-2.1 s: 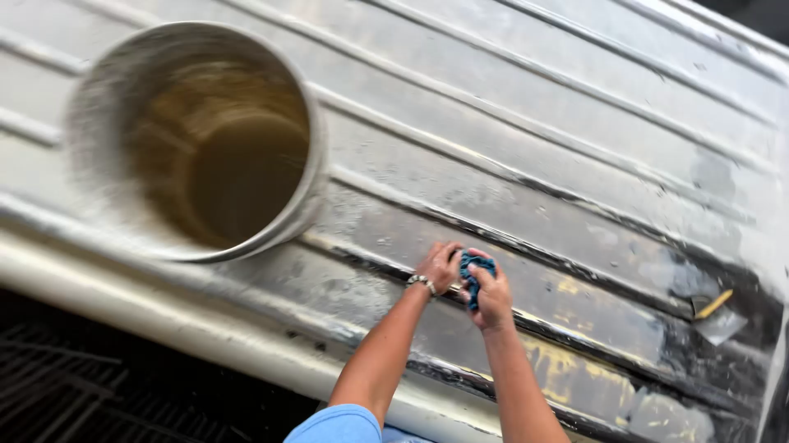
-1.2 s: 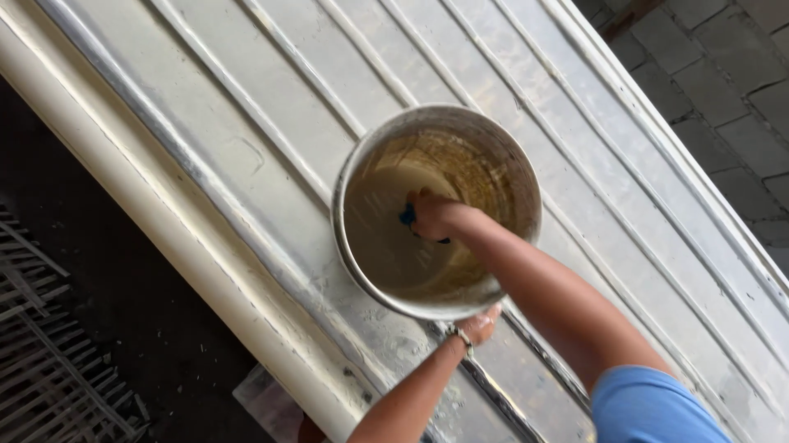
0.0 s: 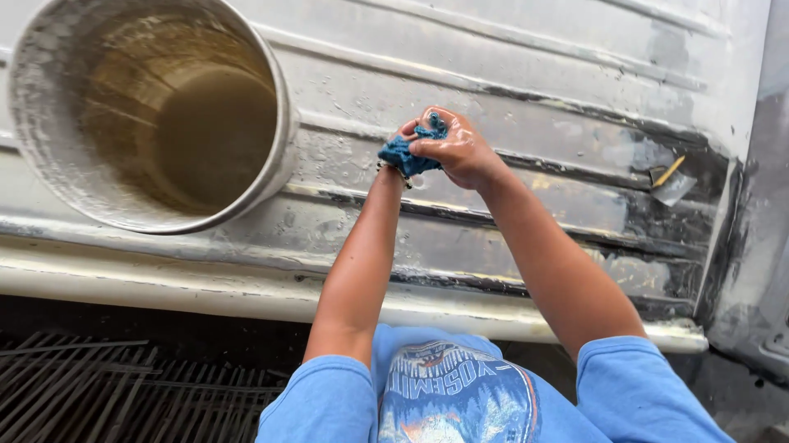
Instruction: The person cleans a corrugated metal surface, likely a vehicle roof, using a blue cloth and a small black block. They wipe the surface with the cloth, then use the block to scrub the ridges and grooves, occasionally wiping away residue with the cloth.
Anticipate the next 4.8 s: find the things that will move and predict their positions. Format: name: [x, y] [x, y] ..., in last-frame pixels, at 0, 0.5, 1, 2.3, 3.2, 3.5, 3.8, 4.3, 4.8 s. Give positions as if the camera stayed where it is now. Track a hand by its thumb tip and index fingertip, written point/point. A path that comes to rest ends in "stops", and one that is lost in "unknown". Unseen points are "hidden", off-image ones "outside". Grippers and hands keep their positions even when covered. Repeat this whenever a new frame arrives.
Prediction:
blue cloth: [412, 149] [441, 165] [428, 189] [450, 207] [480, 188] [469, 190] [498, 202] [651, 260] [717, 309]
small black block: hidden hidden hidden hidden [427, 163] [458, 171] [495, 198] [532, 226] [564, 251]
left hand: [427, 129]/[434, 119] [440, 162]/[448, 168] [422, 181]/[430, 183] [433, 190]/[435, 191] [440, 158]/[441, 156] [467, 164]/[465, 159] [502, 193]/[504, 183] [559, 253]/[583, 250] [555, 256]/[579, 253]
right hand: [413, 146]/[425, 134] [433, 154]/[446, 143] [420, 187]/[424, 174] [465, 206]/[475, 198] [463, 209]/[468, 186] [433, 213]/[449, 186] [468, 222]/[487, 198] [626, 255]/[646, 251] [746, 322]/[748, 312]

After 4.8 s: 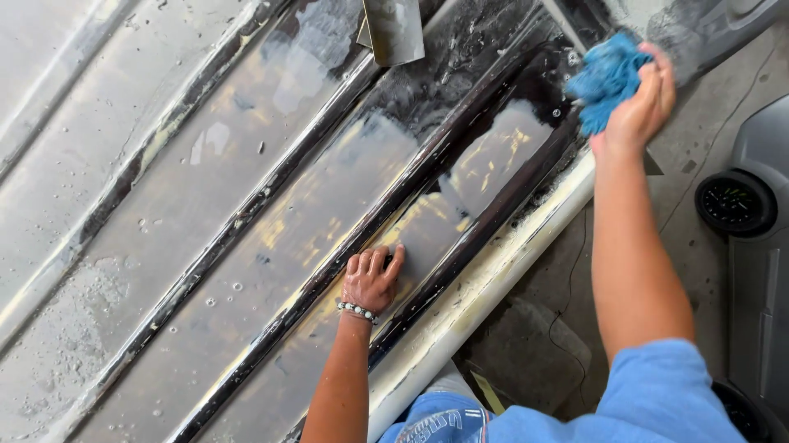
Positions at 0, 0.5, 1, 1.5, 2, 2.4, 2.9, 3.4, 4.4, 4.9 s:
blue cloth: [607, 81] [354, 309] [331, 300] [333, 309] [333, 302] [334, 304] [355, 292] [396, 263] [400, 261] [404, 259]
small black block: [388, 260] [316, 301] hidden hidden hidden hidden hidden hidden hidden hidden
left hand: [390, 272]/[402, 245] [321, 292]/[316, 271] [338, 312]/[316, 294] [337, 314]/[323, 298] [338, 311]/[324, 295] [340, 313]/[328, 296] [357, 308]/[356, 287] [394, 274]/[397, 255] [397, 272]/[401, 247] [399, 269]/[403, 245]
right hand: [655, 65]/[649, 43] [364, 297]/[352, 279] [342, 312]/[335, 275] [451, 165]/[465, 118] [408, 213]/[440, 174] [400, 223]/[431, 185] [400, 226]/[431, 188] [399, 225]/[432, 188] [428, 200]/[448, 162] [430, 191]/[447, 160]

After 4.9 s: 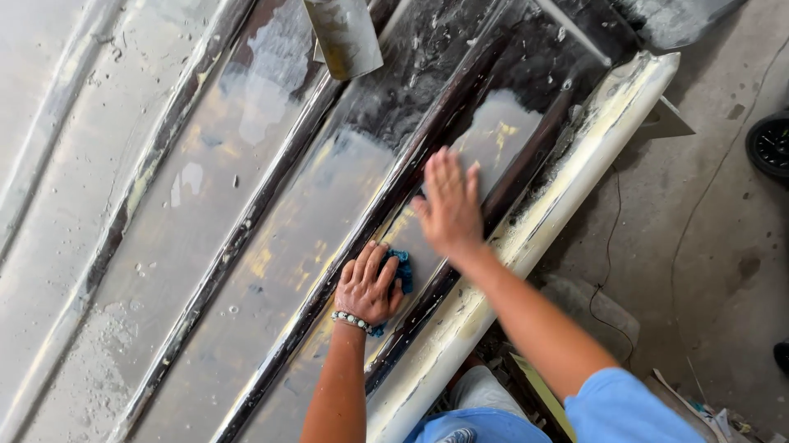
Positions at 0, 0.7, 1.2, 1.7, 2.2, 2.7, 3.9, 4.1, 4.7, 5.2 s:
blue cloth: [398, 272] [370, 305] [343, 391] [339, 415] [415, 297] [325, 362] [487, 151] [492, 121] [485, 118] [467, 190]
small black block: hidden [325, 298] [352, 296] [376, 294] [337, 296] [292, 299] [335, 294] [333, 294] [330, 290] [424, 202]
left hand: [396, 282]/[395, 258] [305, 287]/[309, 275] [344, 310]/[352, 305] [392, 285]/[391, 276] [393, 277]/[387, 267] [303, 288]/[294, 274] [338, 280]/[333, 265] [336, 281]/[330, 266] [334, 278]/[329, 262] [430, 210]/[419, 175]
right hand: [417, 195]/[432, 156] [350, 316]/[353, 274] [330, 392]/[330, 349] [320, 392]/[320, 386] [386, 261]/[387, 242] [316, 409]/[299, 391] [473, 146]/[481, 108] [493, 109]/[498, 75] [485, 103]/[496, 70] [466, 129]/[489, 87]

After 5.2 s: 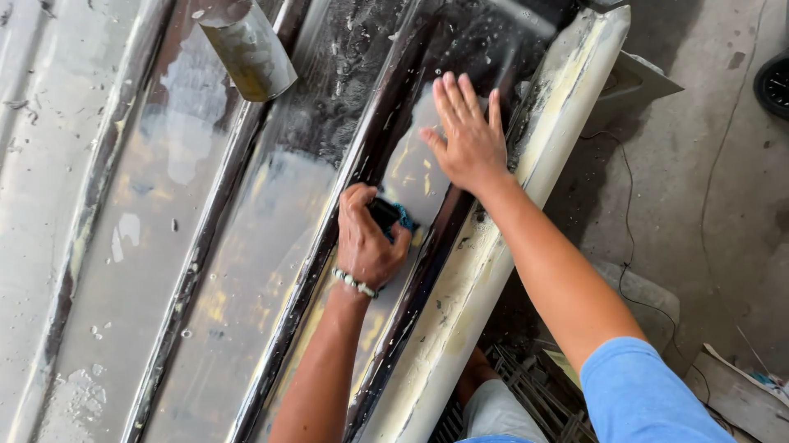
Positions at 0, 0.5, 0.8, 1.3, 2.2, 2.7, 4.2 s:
blue cloth: [402, 221] [402, 221] [402, 221] [405, 189] [396, 186] [396, 189] [401, 192]
small black block: [383, 215] [423, 152] [438, 121] [420, 147] [429, 120] [426, 131] [473, 103]
left hand: [393, 222]/[372, 188] [418, 168]/[417, 136] [430, 136]/[429, 91] [408, 184]/[397, 146] [408, 188]/[394, 148] [408, 189]/[395, 150] [407, 193]/[390, 145]
right hand: [422, 128]/[440, 78] [460, 104]/[455, 75] [454, 132]/[445, 89] [419, 163]/[424, 145] [429, 121]/[432, 116] [432, 119]/[436, 115] [461, 101]/[467, 99]

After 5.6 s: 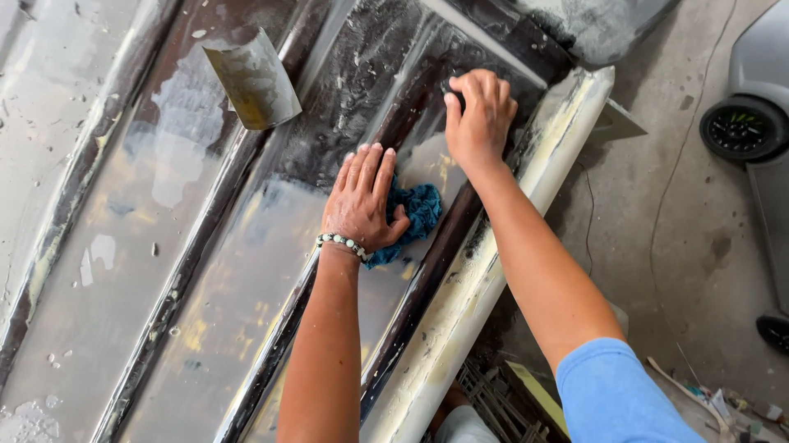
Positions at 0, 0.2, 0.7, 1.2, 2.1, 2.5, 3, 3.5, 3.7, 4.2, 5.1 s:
blue cloth: [413, 217] [416, 218] [413, 216] [415, 219] [417, 160] [423, 163] [422, 158] [424, 153] stops
small black block: [455, 94] [461, 82] [478, 51] [438, 108] [447, 66] [480, 70] [461, 118] [495, 67] hidden hidden hidden
left hand: [398, 209]/[390, 147] [400, 210]/[392, 147] [400, 212]/[391, 152] [400, 214]/[392, 154] [410, 174]/[410, 132] [417, 172]/[417, 124] [416, 166]/[413, 115] [416, 166]/[412, 117] [415, 164]/[413, 114] [415, 162]/[412, 111] [399, 160]/[404, 119]
right hand: [443, 104]/[450, 99] [414, 144]/[414, 131] [470, 63]/[475, 60] [442, 100]/[445, 95] [437, 94]/[441, 87] [476, 75]/[482, 62] [453, 126]/[458, 108] [490, 73]/[498, 66] [465, 111]/[468, 101] [468, 95]/[474, 79] [450, 46]/[456, 36]

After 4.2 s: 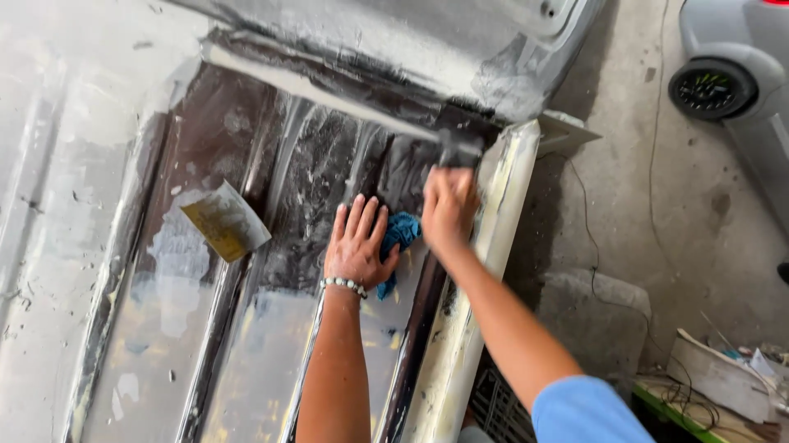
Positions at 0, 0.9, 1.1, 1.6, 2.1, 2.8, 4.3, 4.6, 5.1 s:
blue cloth: [399, 239] [398, 237] [395, 245] [381, 292] stops
small black block: hidden hidden hidden [404, 180] [382, 227] [384, 191] [396, 173] [397, 196] [418, 214]
left hand: [396, 249]/[384, 208] [382, 248]/[379, 214] [382, 245]/[379, 219] [365, 306]/[360, 283] [366, 304]/[357, 280] stops
right hand: [429, 183]/[431, 171] [405, 150]/[408, 141] [394, 186]/[395, 179] [396, 181]/[405, 176] [368, 224]/[376, 213] [376, 190]/[386, 187] [389, 175]/[399, 170] [404, 202]/[397, 186] [412, 220]/[413, 209]

